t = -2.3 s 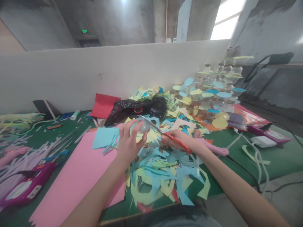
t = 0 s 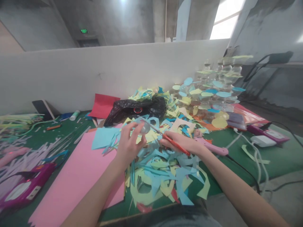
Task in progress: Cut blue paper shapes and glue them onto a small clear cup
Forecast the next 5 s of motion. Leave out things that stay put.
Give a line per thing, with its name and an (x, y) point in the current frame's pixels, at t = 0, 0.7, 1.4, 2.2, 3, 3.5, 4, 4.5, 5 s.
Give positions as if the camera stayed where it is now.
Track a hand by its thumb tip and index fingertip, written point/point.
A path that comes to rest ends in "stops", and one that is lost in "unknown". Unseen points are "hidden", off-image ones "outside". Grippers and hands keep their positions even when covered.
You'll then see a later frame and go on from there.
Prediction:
left hand: (142, 135)/(145, 123) (142, 136)/(147, 125) (142, 136)/(148, 127) (140, 136)/(147, 126) (141, 137)/(149, 129) (142, 137)/(149, 131) stops

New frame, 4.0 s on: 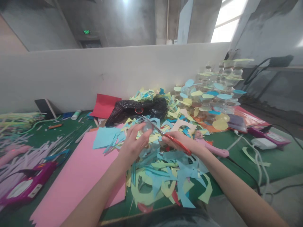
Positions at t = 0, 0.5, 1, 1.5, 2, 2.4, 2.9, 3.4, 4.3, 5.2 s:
left hand: (145, 137)/(152, 131) (144, 137)/(152, 131) (144, 138)/(153, 132) (145, 135)/(149, 127) (146, 135)/(146, 125) (146, 135)/(149, 127) (145, 135)/(148, 126) (147, 136)/(150, 127) stops

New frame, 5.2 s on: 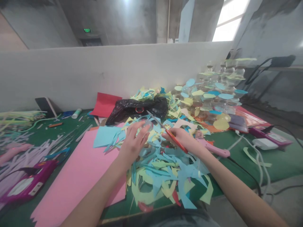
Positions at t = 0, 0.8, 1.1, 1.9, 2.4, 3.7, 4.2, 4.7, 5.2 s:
scissors with red and yellow handles: (169, 132) (167, 144) stops
small clear cup with blue paper: (147, 127) (141, 131) (151, 133) (157, 138) (160, 142) (157, 136) (156, 136) (156, 137) (158, 140)
pink hot glue gun: (212, 149) (212, 149) (212, 149) (212, 149) (212, 149) (212, 149) (212, 149) (212, 149) (206, 145)
left hand: (147, 135)/(151, 127) (143, 125)/(144, 126) (150, 130)/(149, 133) (159, 146)/(157, 132) (161, 148)/(161, 137) (155, 143)/(157, 132) (155, 143)/(157, 133) (156, 144)/(159, 134) (158, 145)/(158, 135)
right hand: (161, 136)/(171, 141) (162, 133)/(160, 127) (158, 140)/(151, 125) (160, 131)/(160, 136) (160, 131)/(168, 138) (165, 126)/(163, 134) (162, 130)/(163, 135) (163, 129)/(163, 134) (210, 148)/(208, 142)

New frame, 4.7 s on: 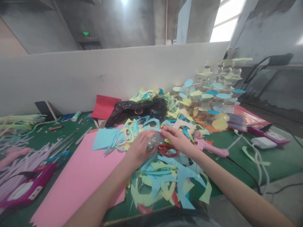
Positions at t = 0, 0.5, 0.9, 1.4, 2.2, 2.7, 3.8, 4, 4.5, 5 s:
small clear cup with blue paper: (155, 138) (156, 141) (155, 141) (156, 142) (161, 149) (161, 149) (158, 146) stops
pink hot glue gun: (210, 148) (204, 145) (205, 142) (203, 145) (197, 153) (196, 152) (196, 153) (196, 153) (196, 152) (199, 151)
left hand: (154, 145)/(157, 135) (156, 146)/(157, 136) (155, 145)/(156, 136) (156, 146)/(156, 137) (163, 156)/(162, 143) (163, 155)/(161, 144) (160, 151)/(158, 141) stops
right hand: (161, 130)/(162, 136) (208, 148)/(207, 142) (208, 144)/(205, 140) unknown

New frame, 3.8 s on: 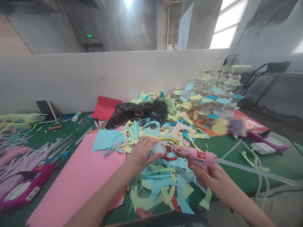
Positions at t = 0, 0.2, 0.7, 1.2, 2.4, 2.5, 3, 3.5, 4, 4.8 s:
small clear cup with blue paper: (159, 149) (158, 148) (159, 148) (158, 148) (160, 149) (160, 149) (160, 149) (159, 148) (156, 145) (144, 136)
pink hot glue gun: (197, 156) (197, 156) (197, 155) (200, 155) (201, 153) (203, 154) (195, 157) (195, 158) (213, 143) (203, 151)
left hand: (161, 154)/(158, 143) (161, 154)/(159, 143) (161, 153)/(159, 143) (160, 153)/(159, 143) (163, 155)/(162, 143) (163, 155)/(162, 143) (162, 155)/(161, 144) (162, 154)/(161, 143) (158, 150)/(157, 140) (146, 137)/(144, 132)
right hand: (189, 165)/(195, 177) (190, 165)/(194, 176) (190, 165)/(199, 180) (190, 164)/(195, 175) (191, 163)/(199, 176) (193, 164)/(199, 176) (188, 168)/(198, 179) (188, 168)/(199, 180) (213, 149)/(212, 147) (205, 153)/(200, 147)

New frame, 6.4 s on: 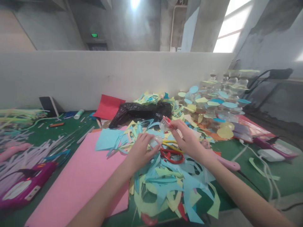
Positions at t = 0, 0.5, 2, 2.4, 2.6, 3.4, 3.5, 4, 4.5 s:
small clear cup with red rim: (165, 124) (163, 131) (162, 133) (166, 138) (166, 140) stops
right hand: (173, 129)/(168, 129) (170, 136)/(167, 138) (167, 139)/(164, 135) (168, 135)/(164, 129) (169, 135)/(165, 136) (169, 136)/(165, 138) (170, 136)/(165, 137) (172, 136)/(166, 138) (172, 135)/(166, 136)

